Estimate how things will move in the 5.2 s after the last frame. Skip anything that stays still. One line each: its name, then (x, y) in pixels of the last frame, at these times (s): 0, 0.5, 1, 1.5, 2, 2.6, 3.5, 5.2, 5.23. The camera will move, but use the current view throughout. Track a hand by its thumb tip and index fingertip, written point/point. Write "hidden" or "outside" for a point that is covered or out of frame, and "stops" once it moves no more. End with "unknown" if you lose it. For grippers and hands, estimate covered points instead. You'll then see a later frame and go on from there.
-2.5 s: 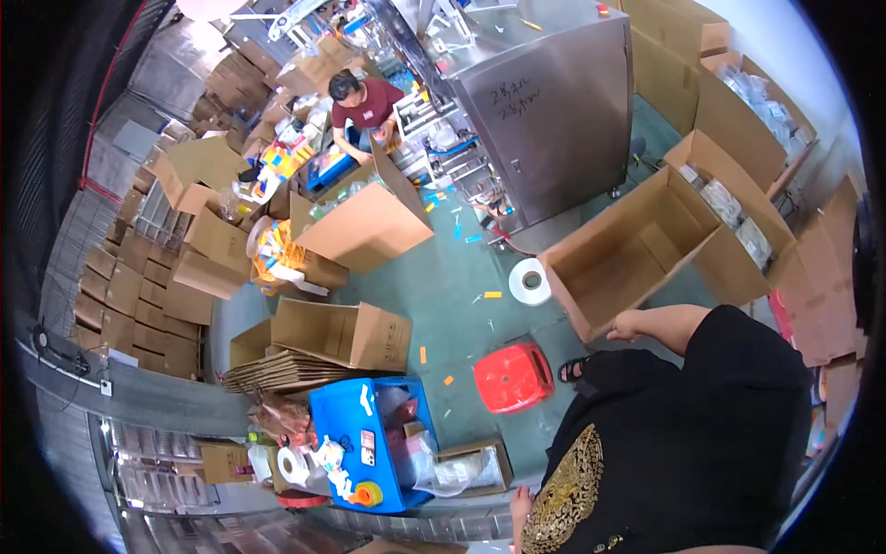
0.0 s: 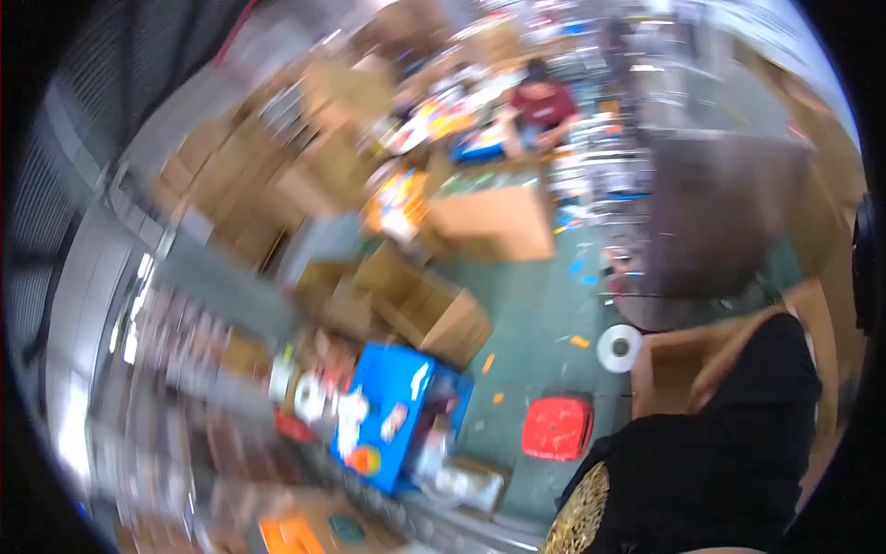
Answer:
large open empty cardboard box: (688, 368) (601, 433) (601, 433) hidden hidden hidden hidden hidden hidden
left hand: (486, 499)/(488, 492) outside (662, 552)/(656, 549) outside outside outside outside outside outside
right hand: (671, 398)/(674, 395) (635, 376)/(633, 372) (630, 389)/(628, 385) (598, 428)/(601, 424) (542, 478)/(536, 478) (517, 477)/(516, 479) outside outside outside

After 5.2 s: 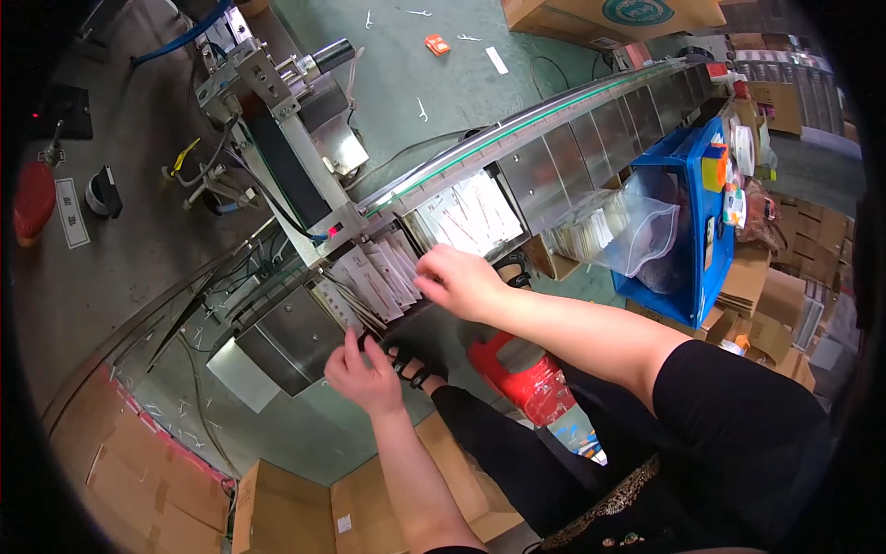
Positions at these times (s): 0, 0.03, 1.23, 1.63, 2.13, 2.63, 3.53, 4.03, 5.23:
small white paper packet: hidden hidden hidden hidden hidden hidden (409, 289) hidden (565, 337)
left hand: (365, 344)/(353, 335) (369, 351)/(355, 342) (426, 338)/(420, 333) (433, 292)/(423, 284) (446, 288)/(434, 284) (451, 293)/(441, 293) (432, 312)/(421, 313) (421, 293)/(408, 305) (638, 378)/(636, 374)
right hand: (423, 282)/(427, 275) (424, 275)/(425, 266) (585, 364)/(581, 347) (591, 381)/(588, 364) (589, 378)/(586, 362) (586, 349)/(581, 332) (593, 329)/(592, 316) (601, 316)/(597, 299) (648, 378)/(642, 374)

